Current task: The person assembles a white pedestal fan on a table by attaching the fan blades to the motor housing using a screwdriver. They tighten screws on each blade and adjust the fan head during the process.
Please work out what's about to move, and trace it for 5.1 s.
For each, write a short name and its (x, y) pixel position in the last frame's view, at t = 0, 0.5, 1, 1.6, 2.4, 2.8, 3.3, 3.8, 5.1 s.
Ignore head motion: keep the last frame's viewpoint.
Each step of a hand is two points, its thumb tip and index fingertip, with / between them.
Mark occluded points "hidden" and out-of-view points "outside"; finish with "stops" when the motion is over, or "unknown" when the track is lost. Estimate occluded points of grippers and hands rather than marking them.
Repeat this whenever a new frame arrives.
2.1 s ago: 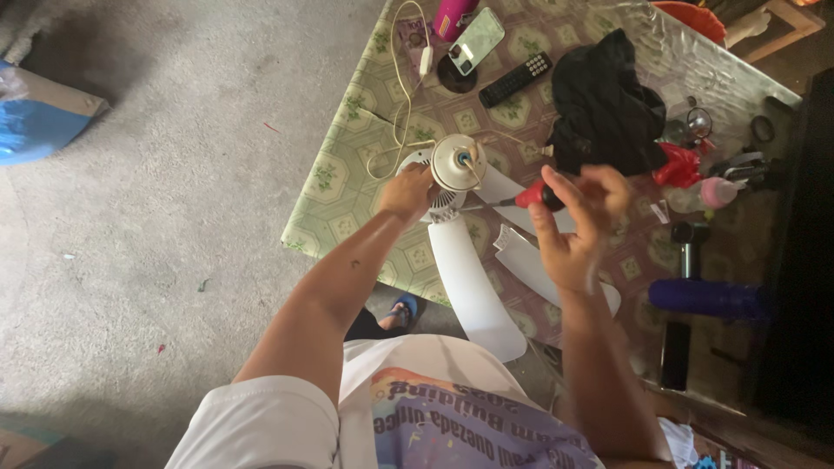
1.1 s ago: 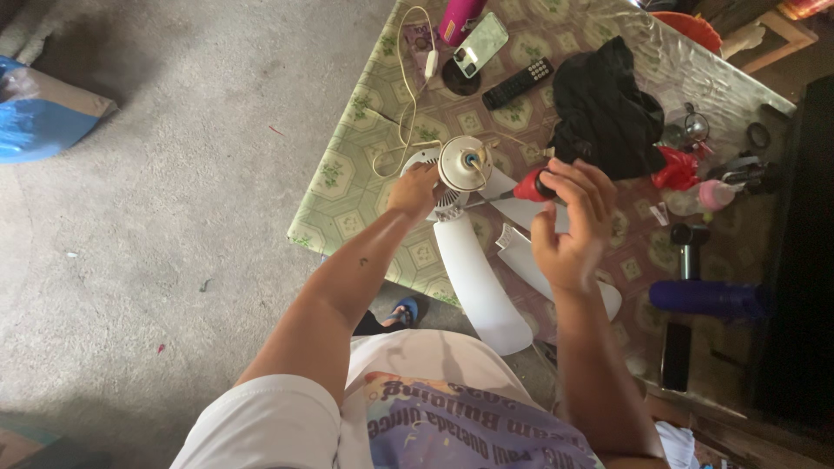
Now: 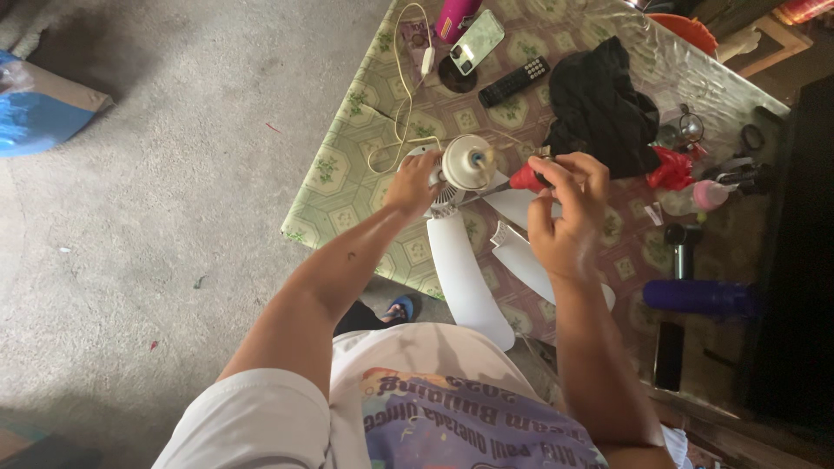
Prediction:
red and black screwdriver: (519, 181) (528, 189) (545, 190) (547, 192) (547, 203) (554, 197) (548, 203) (552, 202) (549, 210)
left hand: (447, 184)/(438, 153) (462, 209)/(472, 199) (470, 206)/(467, 202) (469, 210)/(476, 201) (456, 210)/(464, 205) (450, 209)/(458, 207) (450, 211)/(461, 205) (440, 210)/(449, 203) (435, 205)/(440, 197)
right hand: (548, 192)/(534, 164) (542, 194)/(554, 169) (555, 174)/(580, 148) (551, 192)/(574, 154) (564, 191)/(578, 174) (564, 213)/(588, 172) (548, 208)/(594, 179) (564, 214)/(594, 178) (579, 227)/(606, 185)

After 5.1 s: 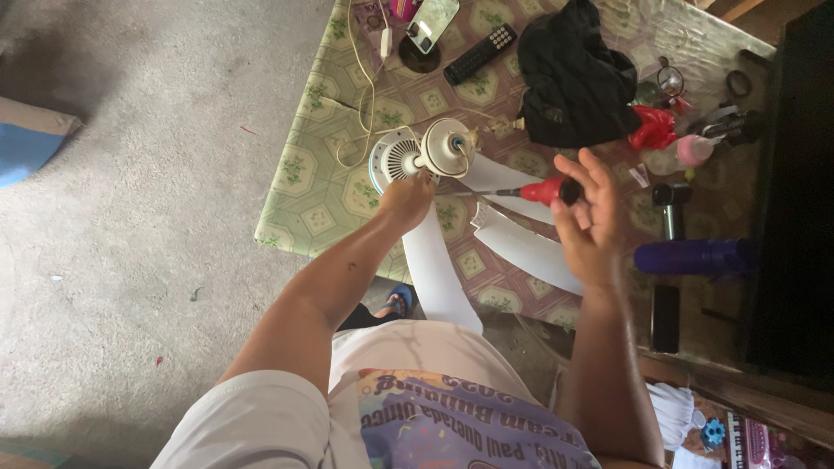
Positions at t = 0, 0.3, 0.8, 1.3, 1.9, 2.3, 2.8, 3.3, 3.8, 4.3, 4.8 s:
red and black screwdriver: (528, 191) (527, 195) (531, 204) (611, 234) (620, 254) (616, 255) (607, 254) stops
left hand: (419, 195)/(423, 186) (420, 195)/(423, 186) (421, 195)/(423, 184) (425, 198)/(431, 190) (425, 199)/(434, 188) (430, 197)/(434, 187) (428, 197)/(437, 190) (431, 194)/(432, 191) (423, 199)/(427, 186) (436, 189)/(436, 185) (420, 189)/(423, 187)
right hand: (560, 205)/(582, 159) (564, 208)/(555, 192) (547, 220)/(569, 193) (632, 250)/(653, 230) (648, 269)/(668, 253) (639, 265)/(665, 249) (635, 259)/(660, 245) stops

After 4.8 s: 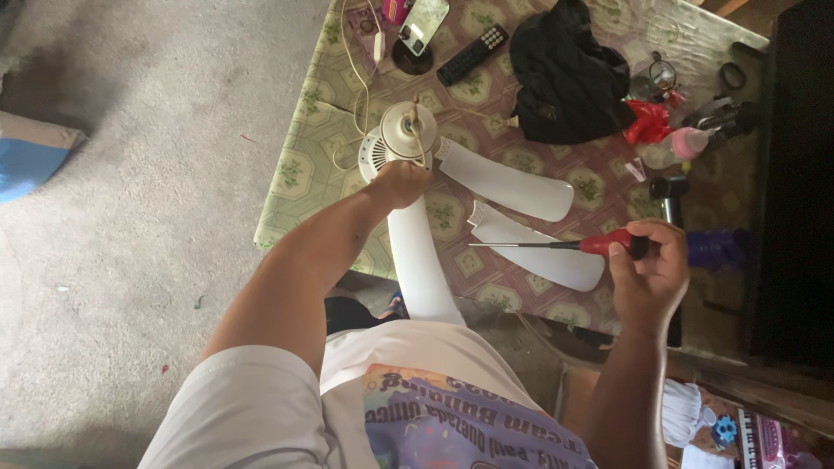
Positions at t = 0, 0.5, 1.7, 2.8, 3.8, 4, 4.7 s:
red and black screwdriver: (586, 245) (589, 247) (593, 249) (583, 248) (471, 179) (467, 174) (467, 162)
left hand: (411, 186)/(415, 184) (412, 188)/(416, 181) (414, 184)/(415, 180) (410, 184)/(415, 177) (430, 174)/(422, 177) (442, 181)/(443, 190) (436, 169)/(443, 181)
right hand: (612, 247)/(636, 229) (616, 248)/(641, 232) (617, 253)/(644, 237) (605, 250)/(630, 235) (467, 179)/(469, 160) (464, 176)/(458, 160) (448, 181)/(453, 169)

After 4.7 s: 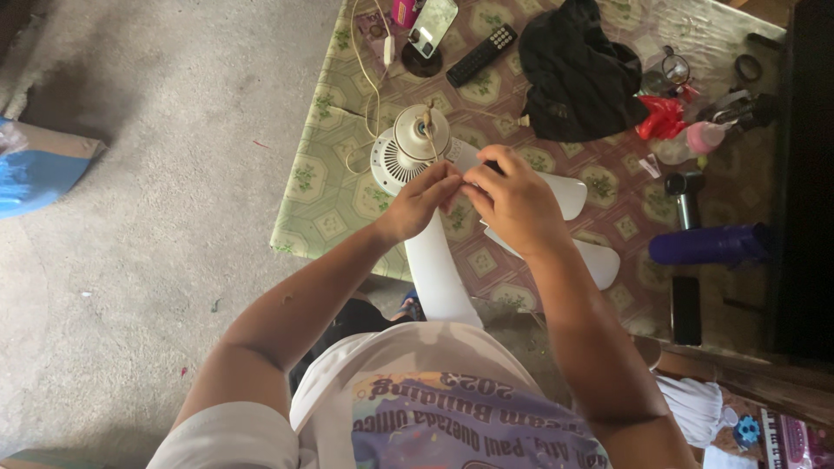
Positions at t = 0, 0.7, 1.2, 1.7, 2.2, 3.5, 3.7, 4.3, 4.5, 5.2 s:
red and black screwdriver: (485, 172) (499, 172) (501, 178) (463, 170) (457, 181) (479, 184) (454, 196) (438, 197) (437, 195) (417, 187)
left hand: (454, 178)/(460, 189) (458, 202)/(462, 193) (486, 211)/(486, 187) (465, 192)/(459, 176) (462, 200)/(459, 177) (393, 210)/(401, 193) (384, 211)/(392, 183) (380, 205)/(402, 185) (379, 206)/(402, 185) (385, 200)/(402, 186)
right hand: (467, 190)/(471, 179) (473, 188)/(480, 180) (469, 194)/(477, 183) (598, 174)/(593, 179) (603, 191)/(597, 195) (481, 192)/(491, 159) (463, 198)/(474, 168) (445, 199)/(455, 173) (443, 199)/(454, 172) (410, 187)/(423, 156)

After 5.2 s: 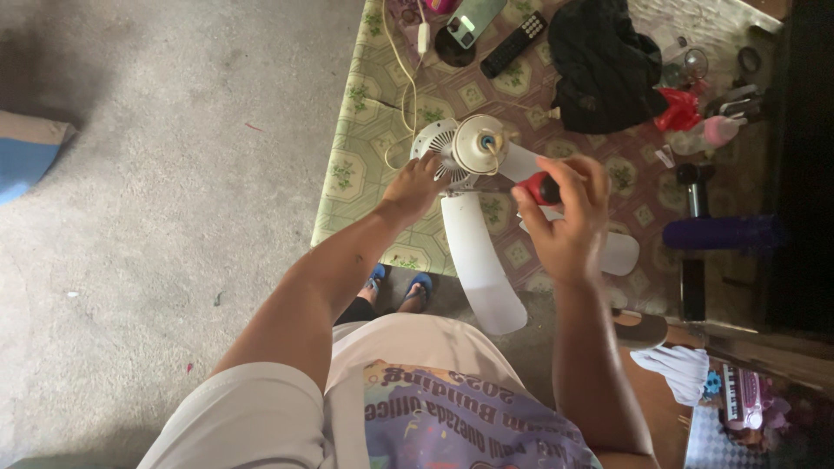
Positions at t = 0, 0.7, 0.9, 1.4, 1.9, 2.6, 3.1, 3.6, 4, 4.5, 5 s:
red and black screwdriver: (528, 190) (523, 177) (527, 176) (501, 201) (513, 182) (522, 184) (536, 197) (515, 196) stops
left hand: (430, 190)/(447, 175) (450, 170)/(452, 129) (449, 174)/(451, 132) (446, 178)/(450, 136) (446, 179)/(445, 136) (457, 200)/(466, 184) (467, 197)/(466, 193) (465, 196)/(472, 188) stops
right hand: (516, 190)/(542, 161) (519, 185)/(537, 153) (527, 180)/(538, 154) (492, 206)/(491, 202) (514, 180)/(533, 148) (562, 191)/(555, 170) (509, 183)/(547, 145) (508, 206)/(513, 169) (504, 201)/(529, 164) (512, 204)/(515, 164) (512, 205)/(513, 173)

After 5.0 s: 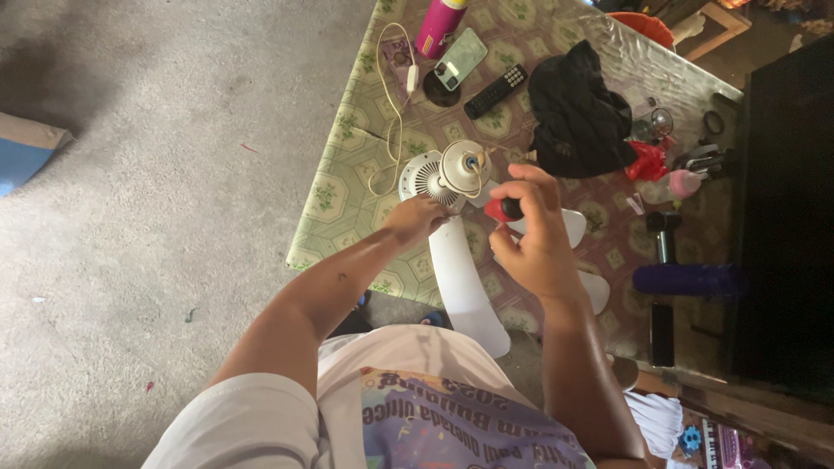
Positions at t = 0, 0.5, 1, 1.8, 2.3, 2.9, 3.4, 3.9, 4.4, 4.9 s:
red and black screwdriver: (495, 208) (497, 202) (505, 199) (503, 199) (506, 198) (502, 199) (502, 198) (499, 187) (512, 209) (521, 221)
left hand: (445, 222)/(454, 214) (449, 216)/(456, 208) (451, 214)/(461, 204) (445, 214)/(458, 205) (445, 213)/(457, 209) (443, 217)/(452, 211) (445, 219)/(448, 215) (448, 221)/(443, 214) (433, 218)/(442, 215) (430, 215)/(436, 216)
right hand: (496, 221)/(497, 190) (498, 214)/(508, 170) (508, 211)/(511, 180) (500, 213)/(527, 176) (507, 208)/(511, 172) (514, 209)/(505, 185) (519, 217)/(501, 195) (486, 207)/(543, 176) (519, 218)/(519, 192) (547, 239)/(541, 245)

